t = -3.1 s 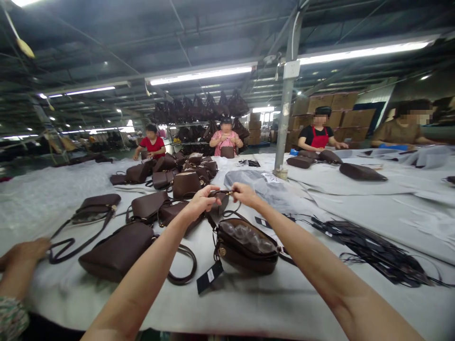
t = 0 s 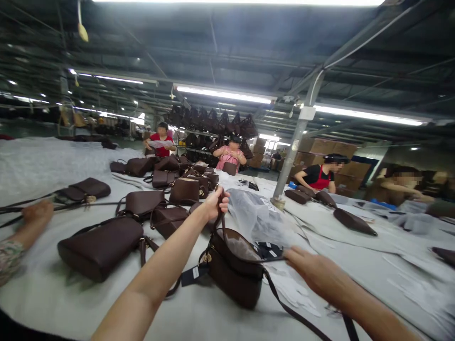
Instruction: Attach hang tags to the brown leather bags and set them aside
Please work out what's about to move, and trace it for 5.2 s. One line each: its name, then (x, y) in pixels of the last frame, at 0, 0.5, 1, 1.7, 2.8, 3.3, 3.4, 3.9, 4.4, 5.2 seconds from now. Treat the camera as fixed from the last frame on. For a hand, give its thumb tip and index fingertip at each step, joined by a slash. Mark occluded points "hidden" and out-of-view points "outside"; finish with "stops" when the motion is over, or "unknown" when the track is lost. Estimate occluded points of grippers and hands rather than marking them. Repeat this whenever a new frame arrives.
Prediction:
small brown leather bag with strap: (235, 267) (234, 266) (236, 265) (236, 266) (236, 262) (236, 262) (237, 261) (236, 263) (235, 263) (243, 259)
left hand: (221, 185)/(226, 194) (251, 209)/(247, 218) (236, 200)/(235, 209) (249, 207)/(244, 209) (248, 228)/(246, 225) (247, 229)/(240, 230) (248, 227)/(240, 228) (248, 226)/(247, 224) (245, 221)/(242, 225) (235, 227)/(224, 231)
right hand: (291, 261)/(283, 265) (250, 209)/(257, 212) (250, 222)/(243, 222) (254, 222)/(255, 224) (252, 221)/(249, 212) (260, 221)/(258, 216) (259, 220)/(254, 212) (255, 213)/(251, 216) (253, 207)/(246, 203) (316, 266)/(319, 273)

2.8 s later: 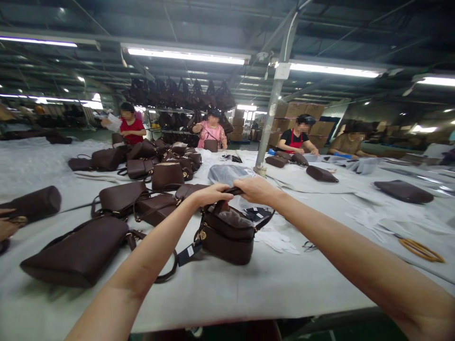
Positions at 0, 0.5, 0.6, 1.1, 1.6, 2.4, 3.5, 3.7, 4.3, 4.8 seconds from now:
small brown leather bag with strap: (227, 235) (227, 235) (228, 234) (227, 236) (226, 237) (234, 232) (240, 229) (240, 231) (238, 241) (233, 236)
white paper strip: hidden hidden hidden hidden hidden hidden (274, 236) (287, 252) (267, 251) (281, 253)
left hand: (234, 202)/(232, 200) (234, 204)/(227, 205) (234, 201)/(227, 204) (234, 201)/(233, 198) (231, 196)/(228, 200) (221, 204)/(212, 210) (221, 219)/(216, 226) (221, 222)/(218, 226) (223, 228)/(217, 230) (222, 224)/(216, 228)
right hand: (237, 194)/(234, 186) (245, 193)/(243, 188) (244, 192)/(238, 185) (240, 186)/(237, 190) (237, 181)/(230, 178) (296, 220)/(298, 225) (279, 238)/(277, 240) (297, 256)/(293, 259) (273, 262)/(269, 260) (283, 261)/(282, 266)

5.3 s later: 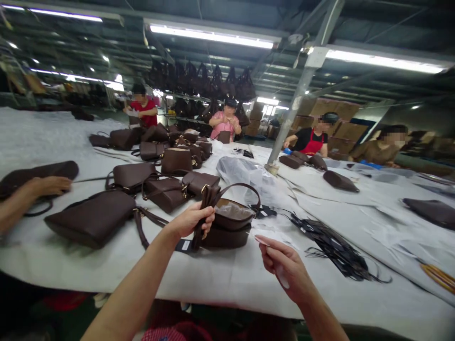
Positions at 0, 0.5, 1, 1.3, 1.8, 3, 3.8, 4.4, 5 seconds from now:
small brown leather bag with strap: (227, 225) (217, 227) (213, 229) (214, 230) (216, 230) (218, 227) (221, 227) stops
white paper strip: (274, 260) (225, 207) (230, 221) (231, 220) (227, 188) (230, 193) (234, 193) (233, 196) (234, 198)
left hand: (216, 209)/(211, 214) (220, 197)/(218, 198) (224, 206)/(234, 186) (230, 208)/(237, 184) (232, 199)/(231, 200) (230, 194)/(235, 202) (231, 196)/(237, 202) (230, 197)/(235, 207) (231, 199)/(234, 207)
right hand: (265, 248)/(255, 238) (231, 208)/(235, 211) (225, 203)/(226, 200) (231, 192)/(233, 197) (234, 185)/(233, 193) (229, 193)/(233, 199) (232, 192)/(233, 189) (231, 192)/(237, 192) (232, 193)/(235, 195)

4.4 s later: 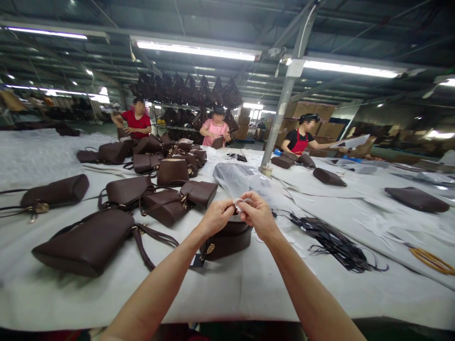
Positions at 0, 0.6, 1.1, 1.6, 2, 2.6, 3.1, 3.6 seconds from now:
small brown leather bag with strap: (228, 239) (230, 238) (229, 239) (228, 237) (230, 232) (230, 232) (237, 230) (240, 231)
white paper strip: (237, 205) (238, 206) (237, 207) (236, 206) (232, 191) (227, 184) (235, 187) (238, 196)
left hand: (235, 206)/(240, 215) (235, 208)/(239, 215) (234, 209)/(236, 218) (233, 206)/(236, 214) (230, 202)/(232, 207) (231, 202)/(225, 206) (232, 209)/(234, 209) (240, 235)/(238, 226)
right hand: (236, 201)/(241, 200) (237, 201)/(239, 203) (237, 205)/(240, 206) (234, 202)/(234, 202) (231, 180)/(228, 182) (229, 183)/(233, 172) (234, 201)/(238, 204) (236, 211)/(241, 215)

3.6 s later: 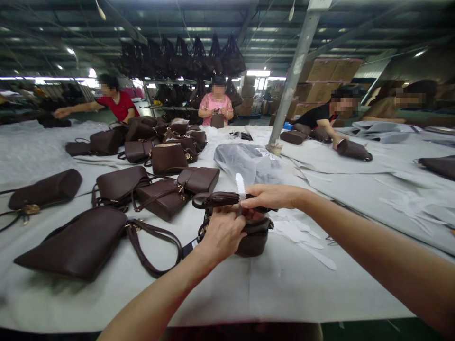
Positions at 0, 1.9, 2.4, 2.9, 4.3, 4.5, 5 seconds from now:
small brown leather bag with strap: (245, 232) (230, 221) (233, 223) (234, 224) (239, 227) stops
left hand: (245, 234)/(243, 223) (234, 232)/(236, 238) (232, 231)/(232, 237) (230, 235)/(230, 236) (232, 213)/(238, 212) (226, 220)/(235, 218) (234, 209)/(237, 209)

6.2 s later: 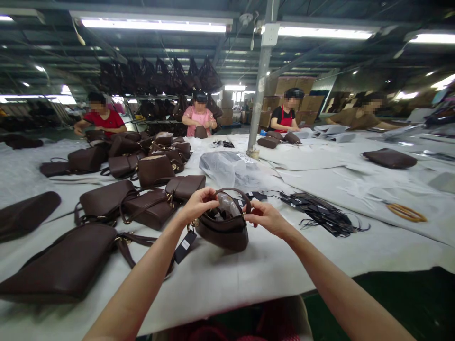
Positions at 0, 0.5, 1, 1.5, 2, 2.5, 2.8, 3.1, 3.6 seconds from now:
small brown leather bag with strap: (223, 224) (223, 226) (223, 227) (222, 225) (223, 221) (228, 221) (231, 219) stops
left hand: (220, 204)/(217, 201) (207, 193)/(205, 195) (212, 201)/(212, 198) (214, 197)/(215, 205) (207, 194)/(210, 195) (237, 225)/(244, 218) (240, 218)/(244, 213) (237, 214)/(245, 208) (243, 211)/(244, 209)
right hand: (243, 218)/(244, 214) (242, 219)/(249, 217) (242, 215)/(246, 217) (229, 230)/(224, 220) (232, 218)/(226, 214) (245, 215)/(243, 210) (247, 214)/(247, 211) (249, 211)/(250, 208) (247, 211)/(252, 200)

